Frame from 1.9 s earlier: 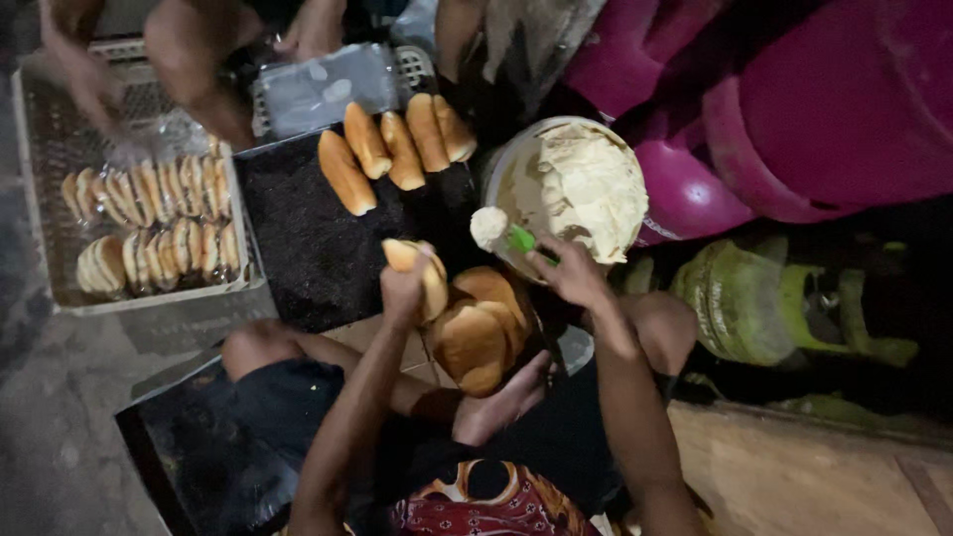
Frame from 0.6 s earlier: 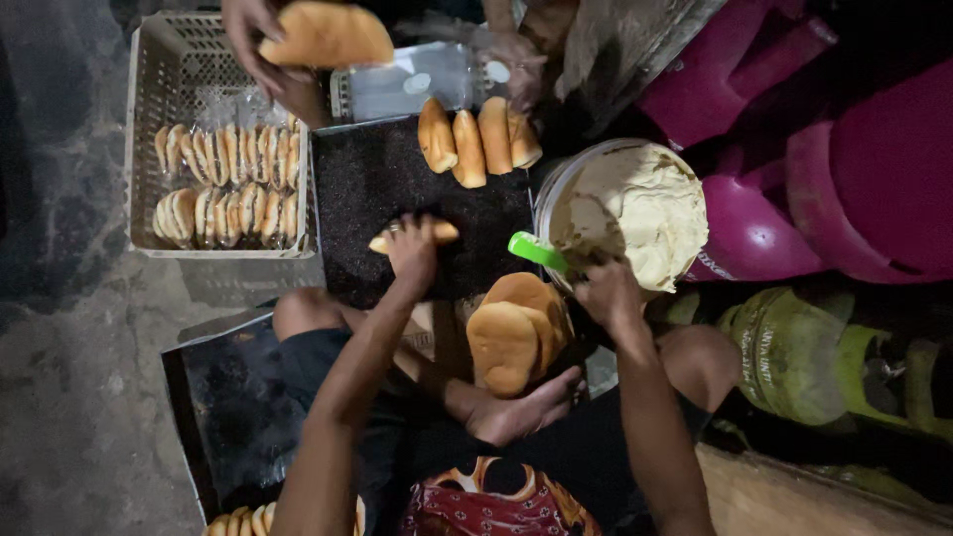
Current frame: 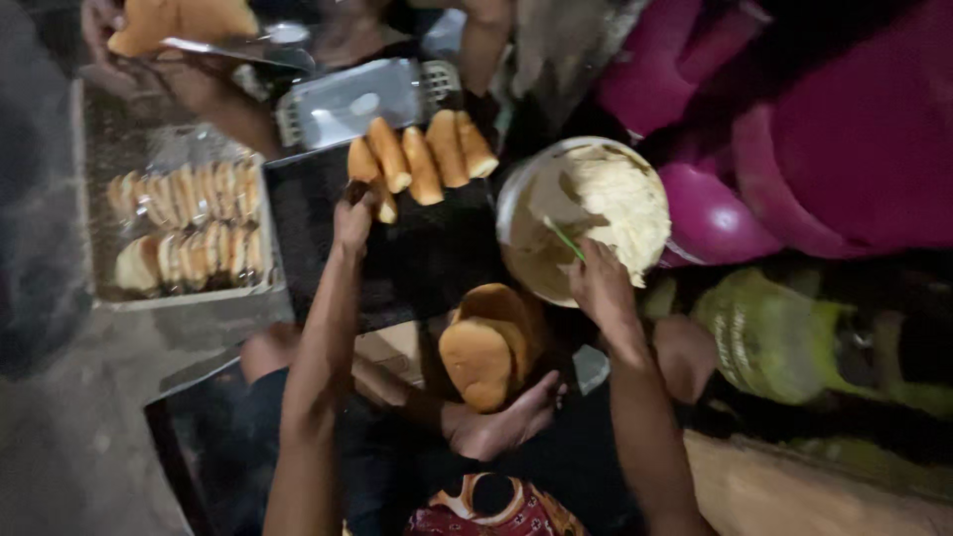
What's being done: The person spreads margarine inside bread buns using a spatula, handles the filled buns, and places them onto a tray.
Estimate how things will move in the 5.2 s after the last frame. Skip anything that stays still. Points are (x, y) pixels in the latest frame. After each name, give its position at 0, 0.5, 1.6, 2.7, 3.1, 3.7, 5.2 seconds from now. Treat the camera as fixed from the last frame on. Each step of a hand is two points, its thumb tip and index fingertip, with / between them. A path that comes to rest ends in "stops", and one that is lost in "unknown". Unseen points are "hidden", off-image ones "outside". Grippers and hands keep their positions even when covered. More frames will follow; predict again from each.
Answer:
green spatula: (564, 240) (555, 219) (465, 294) (511, 263) (562, 246) (545, 248) (515, 255)
golden bread bun: (476, 362) (499, 355) (419, 285) (341, 219) (362, 166) stops
golden bread bun: hidden hidden (490, 359) (490, 359) (490, 359) (500, 385) (387, 235)
left hand: (377, 196)/(374, 192) (524, 395)/(502, 329) (413, 276)/(433, 269) (341, 214)/(351, 207) (462, 255)/(445, 227) (514, 396)/(523, 355) (391, 237)/(386, 220)
right hand: (572, 259)/(578, 240) (564, 246)/(569, 234) (496, 301)/(484, 283) (545, 281)/(549, 266) (571, 271)/(577, 261) (550, 261)/(544, 269) (550, 277)/(548, 262)

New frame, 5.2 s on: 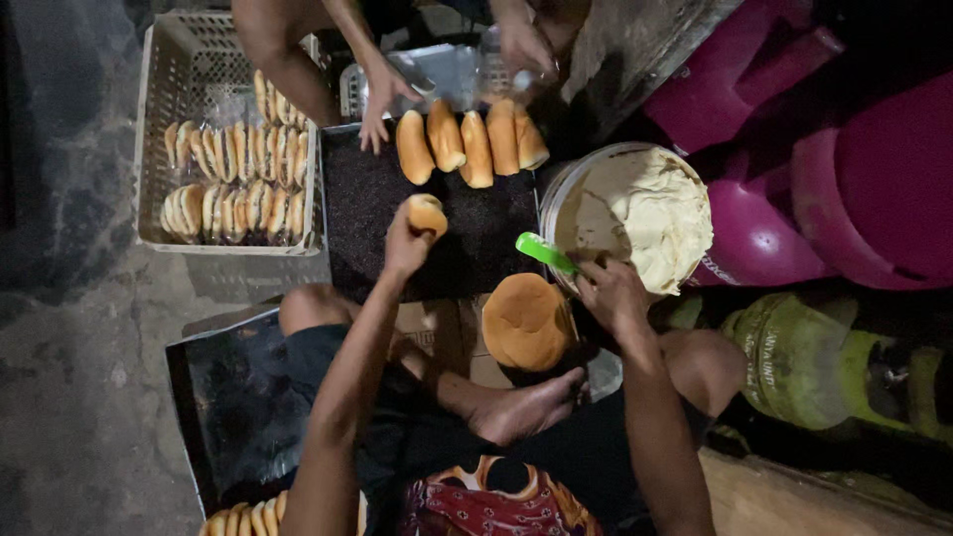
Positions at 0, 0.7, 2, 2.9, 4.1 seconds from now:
green spatula: (545, 252) (567, 249) (507, 270) (550, 253) (591, 230)
golden bread bun: (424, 217) (388, 183) (420, 158) stops
golden bread bun: (524, 320) (524, 320) (489, 285) (427, 222) (393, 162)
left hand: (426, 221)/(423, 204) (390, 177)/(390, 174) (449, 240)/(489, 255) (433, 232)/(426, 209) (546, 325)/(566, 298)
right hand: (578, 277)/(577, 262) (590, 272)/(596, 256) (539, 285)/(535, 264) (581, 277)/(573, 255) (585, 256)/(595, 242)

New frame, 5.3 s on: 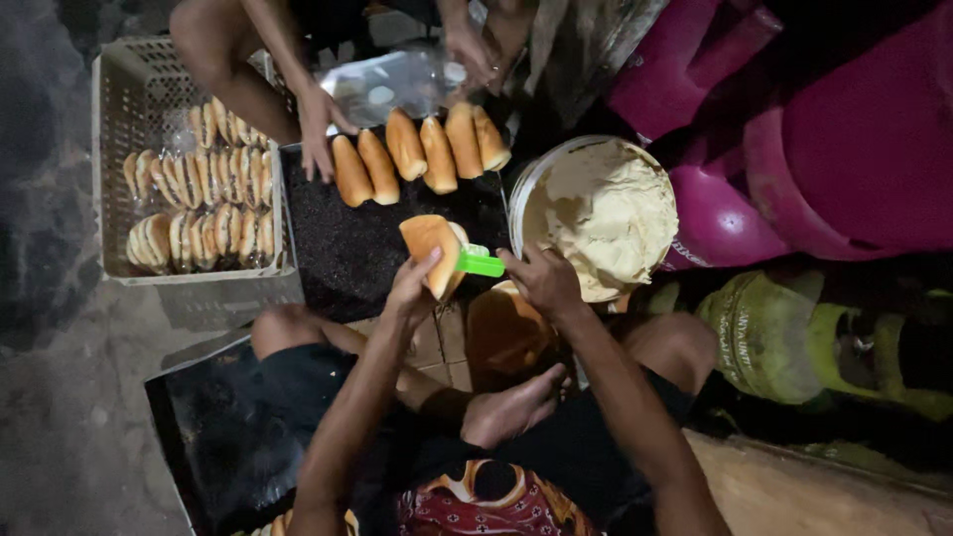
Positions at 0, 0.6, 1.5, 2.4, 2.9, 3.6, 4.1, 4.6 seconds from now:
green spatula: (479, 264) (518, 243) (570, 221) (476, 274) (491, 279) (536, 241) (572, 233) (567, 236)
golden bread bun: (435, 253) (393, 238) (361, 166) (361, 166) (361, 166) (361, 166) (361, 166) hidden
golden bread bun: (509, 331) (509, 331) (525, 318) (446, 273) (407, 252) (373, 218) (367, 167) (367, 167)
golden bread bun: hidden hidden hidden (519, 325) (519, 325) (519, 325) (519, 325) (526, 303)
left hand: (432, 248)/(444, 239) (399, 247)/(394, 220) (515, 314)/(532, 286) (430, 244)/(456, 243) (413, 249)/(419, 236) (371, 210)/(375, 198) (499, 291)/(501, 257) (531, 292)/(541, 269)
right hand: (510, 275)/(498, 255) (551, 261)/(551, 246) (579, 255)/(587, 242) (510, 280)/(501, 261) (527, 286)/(510, 266) (564, 264)/(560, 240) (592, 268)/(597, 259) (570, 246)/(562, 255)

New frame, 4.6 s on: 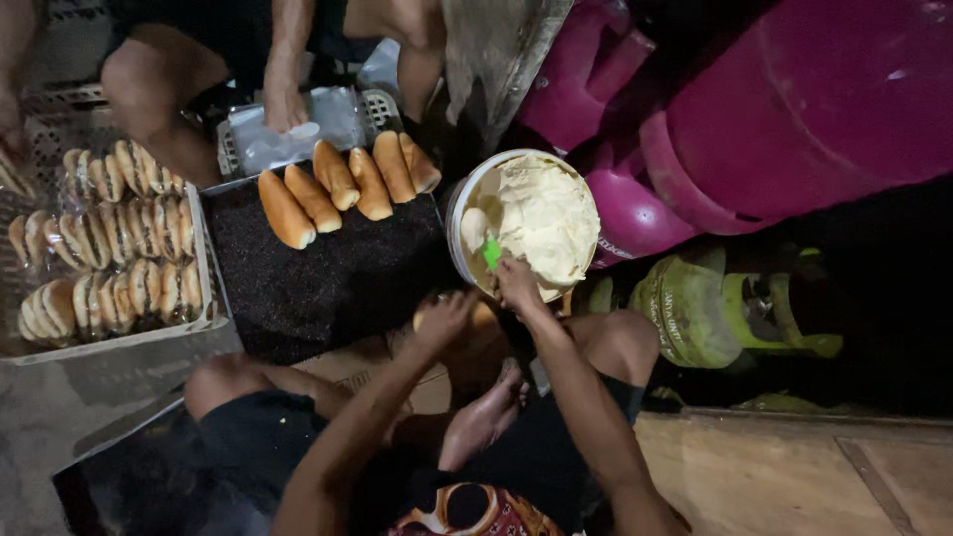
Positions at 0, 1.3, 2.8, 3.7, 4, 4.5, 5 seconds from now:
green spatula: (491, 253) (453, 266) (491, 276) stops
golden bread bun: (462, 323) (318, 276) (255, 216) stops
left hand: (465, 311)/(472, 288) (333, 274)/(327, 262) (201, 364)/(159, 372) (206, 370)/(147, 375) (207, 366)/(149, 372) (204, 366)/(152, 367) (211, 368)/(158, 369)
right hand: (495, 262)/(490, 272) (485, 283)/(474, 264) (425, 312)/(419, 295) (388, 348)/(379, 342) (388, 296)/(379, 289) (390, 312)/(378, 305) (378, 328)/(363, 321)

